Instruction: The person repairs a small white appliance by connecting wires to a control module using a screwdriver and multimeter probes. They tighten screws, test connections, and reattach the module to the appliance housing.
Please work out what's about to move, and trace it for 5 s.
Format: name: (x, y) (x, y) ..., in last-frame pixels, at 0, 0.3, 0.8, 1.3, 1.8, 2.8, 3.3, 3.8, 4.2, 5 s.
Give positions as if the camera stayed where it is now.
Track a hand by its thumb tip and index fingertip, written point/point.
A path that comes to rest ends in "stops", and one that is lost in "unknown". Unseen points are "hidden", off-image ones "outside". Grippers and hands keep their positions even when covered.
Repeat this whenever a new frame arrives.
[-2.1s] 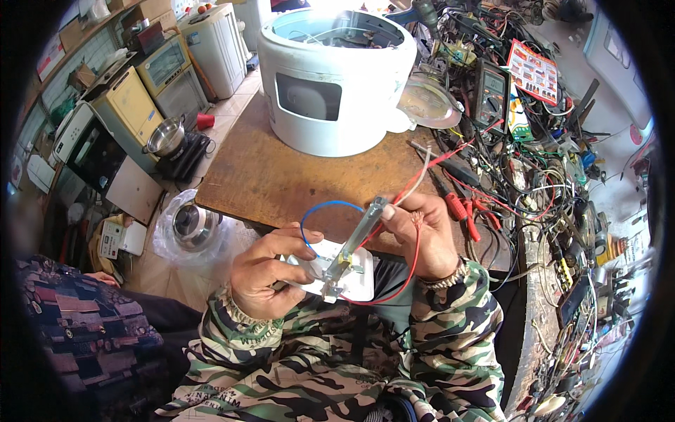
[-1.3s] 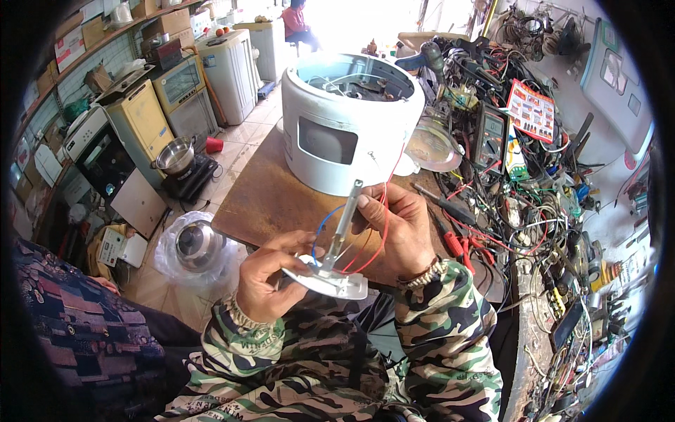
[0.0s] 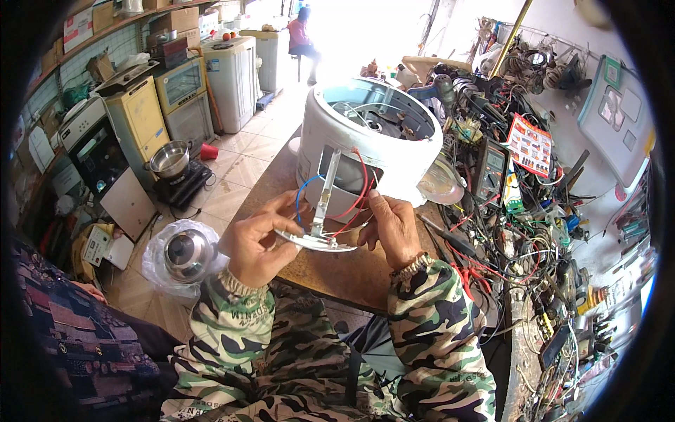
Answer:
white control panel with metal lever and wires: (316, 242) (321, 245) (323, 231) (319, 229) (317, 236) (327, 227) (329, 234) (324, 235) (326, 237) (323, 243)
left hand: (296, 245)/(300, 235) (302, 247)/(308, 238) (302, 233)/(310, 225) (298, 233)/(305, 223) (299, 238)/(304, 231) (304, 225)/(310, 217) (305, 229)/(312, 222) (303, 231)/(308, 223) (305, 233)/(311, 224) (299, 241)/(320, 206)
right hand: (372, 191)/(356, 210) (371, 188)/(357, 214) (380, 194)/(381, 212) (367, 186)/(372, 192) (364, 200)/(367, 212) (368, 217)/(362, 225) (364, 215)/(367, 220) (352, 238)/(349, 231) (363, 226)/(365, 223) (363, 232)/(368, 227)

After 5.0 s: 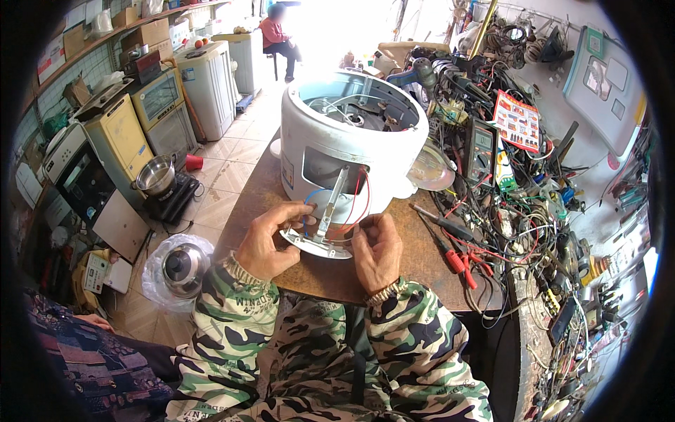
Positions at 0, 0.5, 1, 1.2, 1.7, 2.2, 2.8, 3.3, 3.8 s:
white control panel with metal lever and wires: (316, 246) (317, 246) (316, 240) (314, 229) (319, 215) (321, 209) (324, 211) (327, 207) (323, 201)
left hand: (292, 247)/(309, 209) (293, 245)/(308, 207) (293, 241)/(310, 201) (293, 231)/(308, 189) (295, 218)/(306, 177) (300, 213)/(313, 174) (301, 212)/(310, 172) (307, 211)/(312, 175) (327, 204)/(310, 165)
right hand: (356, 230)/(361, 224) (356, 231)/(358, 224) (355, 211)/(357, 197) (358, 203)/(366, 180) (351, 210)/(371, 186) (349, 186)/(356, 173) (349, 226)/(354, 212) (354, 217)/(358, 204) (350, 213)/(350, 205)

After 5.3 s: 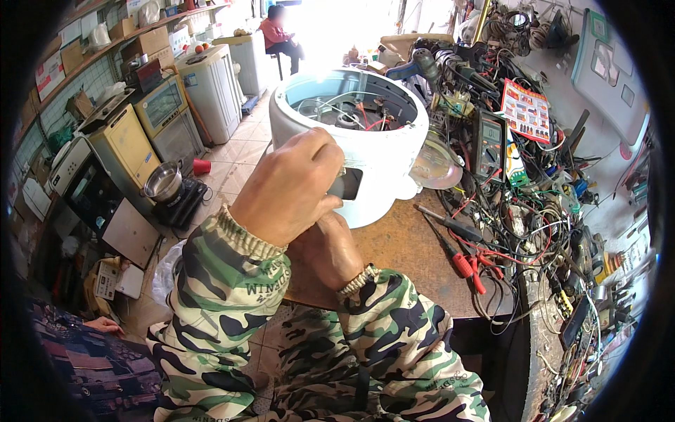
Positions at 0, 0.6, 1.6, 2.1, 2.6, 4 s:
white control panel with metal lever and wires: hidden (318, 187) (316, 174) (325, 180) (334, 191) (343, 258)
left hand: (332, 199)/(333, 167) (316, 190)/(323, 166) (317, 172)/(321, 144) (318, 176)/(306, 160) (312, 194)/(309, 187) (335, 270)/(327, 252)
right hand: (317, 202)/(293, 201) (323, 195)/(282, 193) (340, 196)/(311, 197) (346, 207)/(343, 207) (368, 202)/(371, 199) (366, 253)/(373, 240)

